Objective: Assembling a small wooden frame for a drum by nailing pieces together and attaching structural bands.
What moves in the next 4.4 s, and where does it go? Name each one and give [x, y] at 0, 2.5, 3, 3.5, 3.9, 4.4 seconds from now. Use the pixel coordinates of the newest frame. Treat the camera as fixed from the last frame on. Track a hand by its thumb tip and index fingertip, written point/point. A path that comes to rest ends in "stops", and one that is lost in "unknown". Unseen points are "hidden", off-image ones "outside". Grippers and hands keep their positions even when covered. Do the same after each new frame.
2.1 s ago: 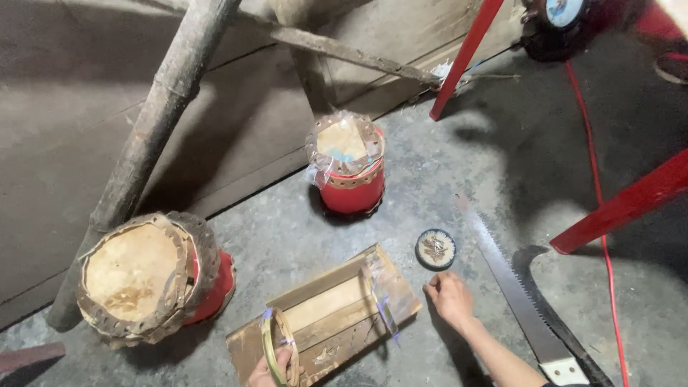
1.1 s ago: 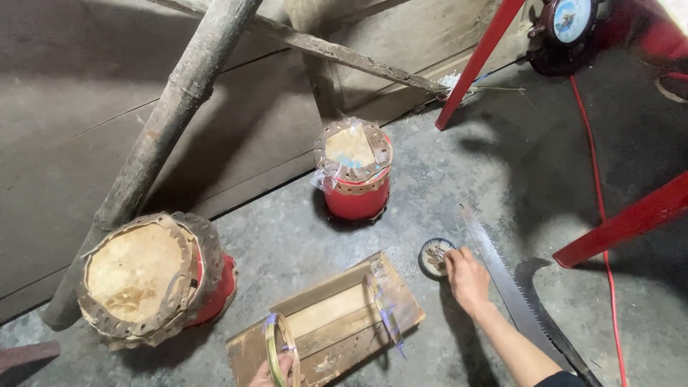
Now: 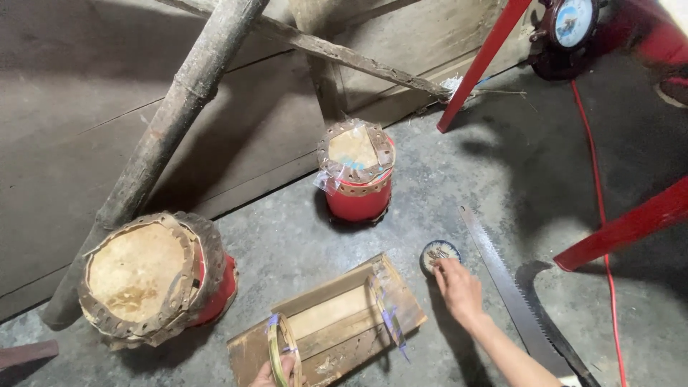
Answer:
claw hammer: hidden hidden hidden hidden [329, 362] [319, 375]

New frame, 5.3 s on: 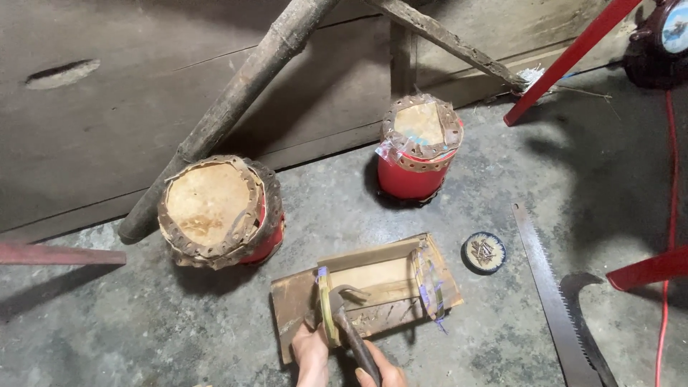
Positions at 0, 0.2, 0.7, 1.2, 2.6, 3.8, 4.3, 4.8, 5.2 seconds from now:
claw hammer: [349, 328] [351, 324] [351, 324] [349, 323] [349, 321] [349, 321] [369, 314] [388, 318] [390, 319]
left hand: [333, 318]/[325, 312] [333, 319]/[324, 311] [333, 320]/[326, 312] [333, 319]/[327, 312] [331, 321]/[322, 314] [334, 321]/[325, 317] [334, 315]/[320, 307] [336, 309]/[327, 304] [334, 304]/[327, 292]
right hand: [361, 370]/[364, 338] [362, 366]/[367, 336] [366, 366]/[370, 335] [363, 363]/[369, 331] [362, 358]/[368, 331] [364, 360]/[366, 331] [378, 350]/[380, 329] [398, 355]/[400, 336] [400, 355]/[403, 333]

